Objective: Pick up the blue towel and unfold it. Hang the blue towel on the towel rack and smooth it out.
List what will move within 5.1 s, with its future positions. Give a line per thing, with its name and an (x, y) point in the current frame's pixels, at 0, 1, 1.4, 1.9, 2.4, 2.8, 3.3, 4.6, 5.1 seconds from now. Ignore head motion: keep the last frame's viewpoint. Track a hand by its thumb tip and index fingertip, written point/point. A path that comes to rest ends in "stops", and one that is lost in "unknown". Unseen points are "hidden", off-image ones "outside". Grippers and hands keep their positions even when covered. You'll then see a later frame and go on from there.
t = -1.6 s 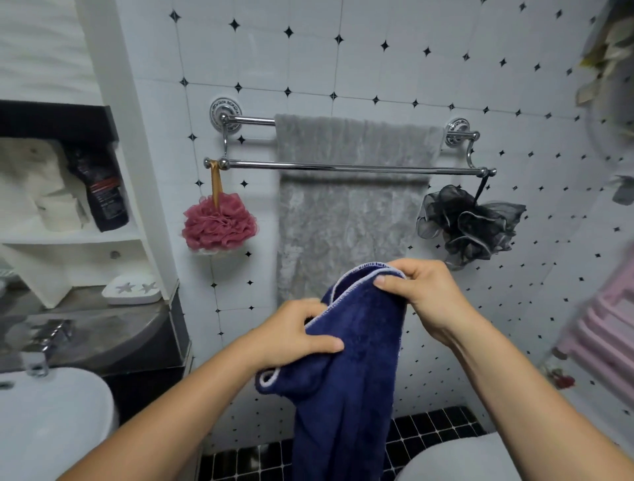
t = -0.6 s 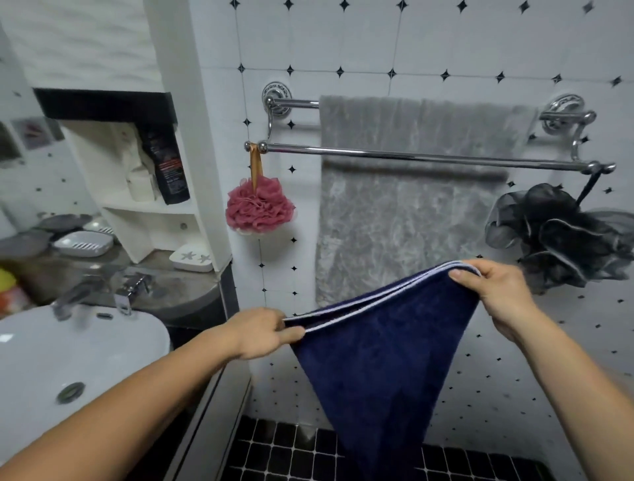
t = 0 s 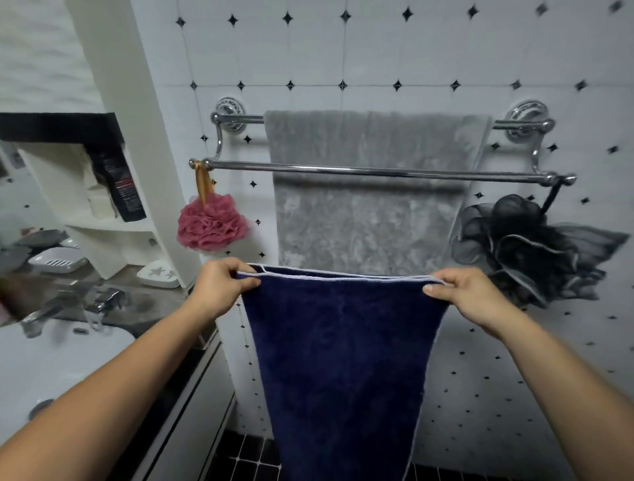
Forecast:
blue towel: (343, 375) (334, 355) (316, 378) (349, 316) (358, 271) (344, 246) (349, 247) (353, 253) (369, 255)
left hand: (258, 284)/(254, 280) (274, 265)/(267, 266) (308, 303)/(303, 298) (279, 204)/(272, 209) (285, 193)/(289, 188) (284, 177)/(286, 156) (292, 163)/(281, 157) (278, 206)/(268, 224) (288, 298)/(288, 317)
right hand: (423, 289)/(420, 289) (418, 273)/(420, 270) (414, 293)/(415, 292) (451, 236)/(452, 240) (444, 199)/(446, 194) (447, 180)/(449, 164) (441, 164)/(448, 161) (446, 217)/(436, 244) (438, 291)/(435, 315)

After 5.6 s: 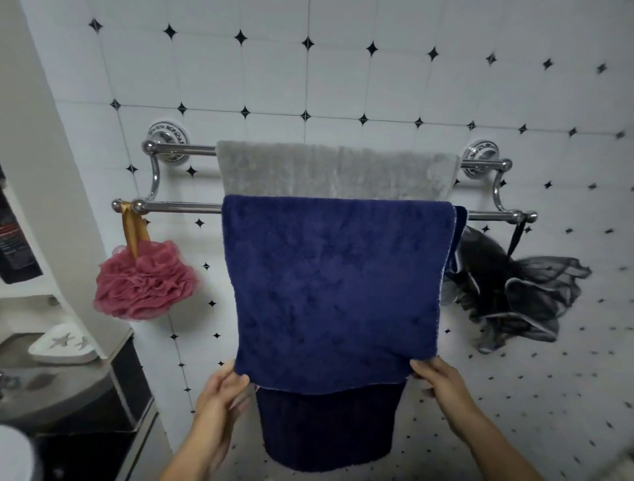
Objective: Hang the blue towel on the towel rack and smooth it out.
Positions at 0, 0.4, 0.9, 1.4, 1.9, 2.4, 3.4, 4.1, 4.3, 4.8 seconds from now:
blue towel: (335, 307) (333, 304) (331, 314) (332, 300) (329, 313) (328, 312) (332, 312) (345, 309) (347, 314) (360, 313)
left hand: (249, 381)/(247, 371) (247, 244)/(248, 246) (265, 302)/(261, 297) (258, 238)/(263, 236) (231, 201)/(242, 208) (238, 255)/(246, 249) (235, 216)/(241, 215) (219, 209)/(229, 211) (227, 226)/(235, 220) (225, 208)/(214, 222)
right hand: (411, 361)/(408, 367) (436, 235)/(437, 253) (423, 289)/(417, 285) (433, 248)/(435, 249) (442, 206)/(445, 221) (430, 260)/(435, 271) (447, 204)/(453, 205) (446, 219)/(450, 230) (447, 216)/(450, 224) (456, 208)/(459, 214)

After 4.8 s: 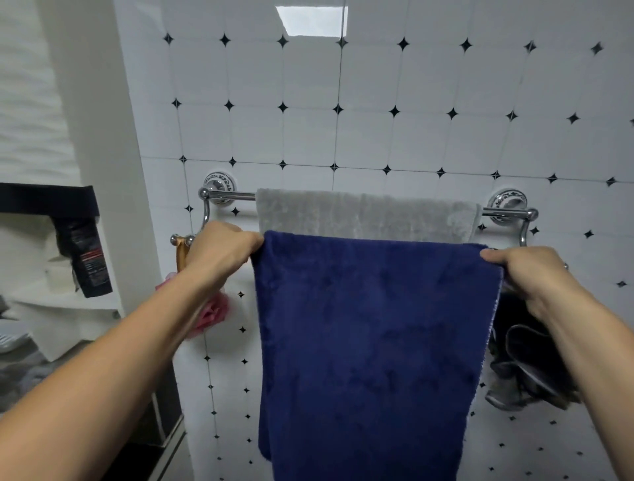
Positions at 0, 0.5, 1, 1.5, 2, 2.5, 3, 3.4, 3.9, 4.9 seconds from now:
blue towel: (371, 352) (363, 350) (367, 352) (366, 348) (363, 339) (363, 333) (355, 334) stops
left hand: (257, 246)/(247, 258) (261, 246)/(274, 245) (264, 228)/(264, 228) (255, 235)/(266, 236) (272, 253)/(282, 244) (261, 225)/(256, 227) (229, 231)/(232, 233) (267, 263)/(269, 268) (263, 263)/(270, 258) (252, 252)/(252, 256)
right hand: (475, 256)/(480, 261) (465, 268)/(465, 277) (476, 259)/(474, 272) (498, 258)/(496, 263) (455, 249)/(457, 260) (467, 246)/(468, 256) (513, 252)/(503, 254) (454, 288)/(454, 272) (464, 285)/(452, 272) (464, 292)/(458, 282)

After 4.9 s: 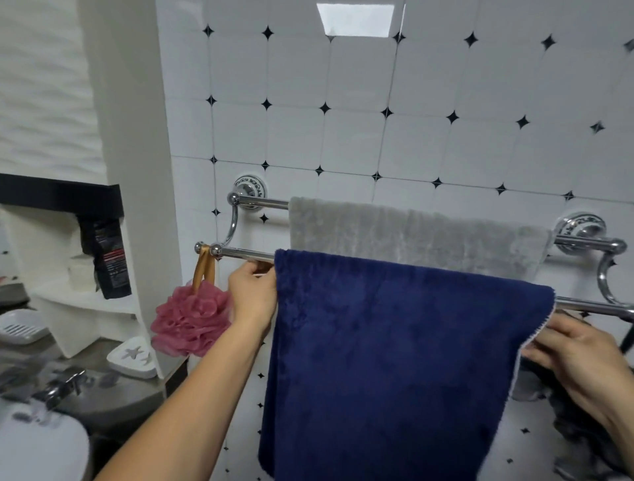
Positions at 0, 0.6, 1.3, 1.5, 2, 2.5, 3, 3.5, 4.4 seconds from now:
blue towel: (396, 369) (383, 392) (386, 382) (383, 380) (383, 382) (386, 390) (380, 374) (360, 356) (357, 330)
left hand: (279, 265)/(279, 270) (302, 309)/(309, 298) (302, 306)/(298, 308) (295, 298)/(284, 300) (304, 307)/(309, 306) (304, 310)/(308, 303) (315, 409)/(307, 387) (278, 459)/(265, 450) (301, 472)/(289, 447)
right hand: (523, 330)/(516, 318) (503, 328)/(503, 332) (489, 380)/(487, 374) (512, 379)/(503, 363) (510, 366)/(504, 370) (530, 379)/(509, 375) (459, 458)/(457, 433) outside/(440, 476) outside

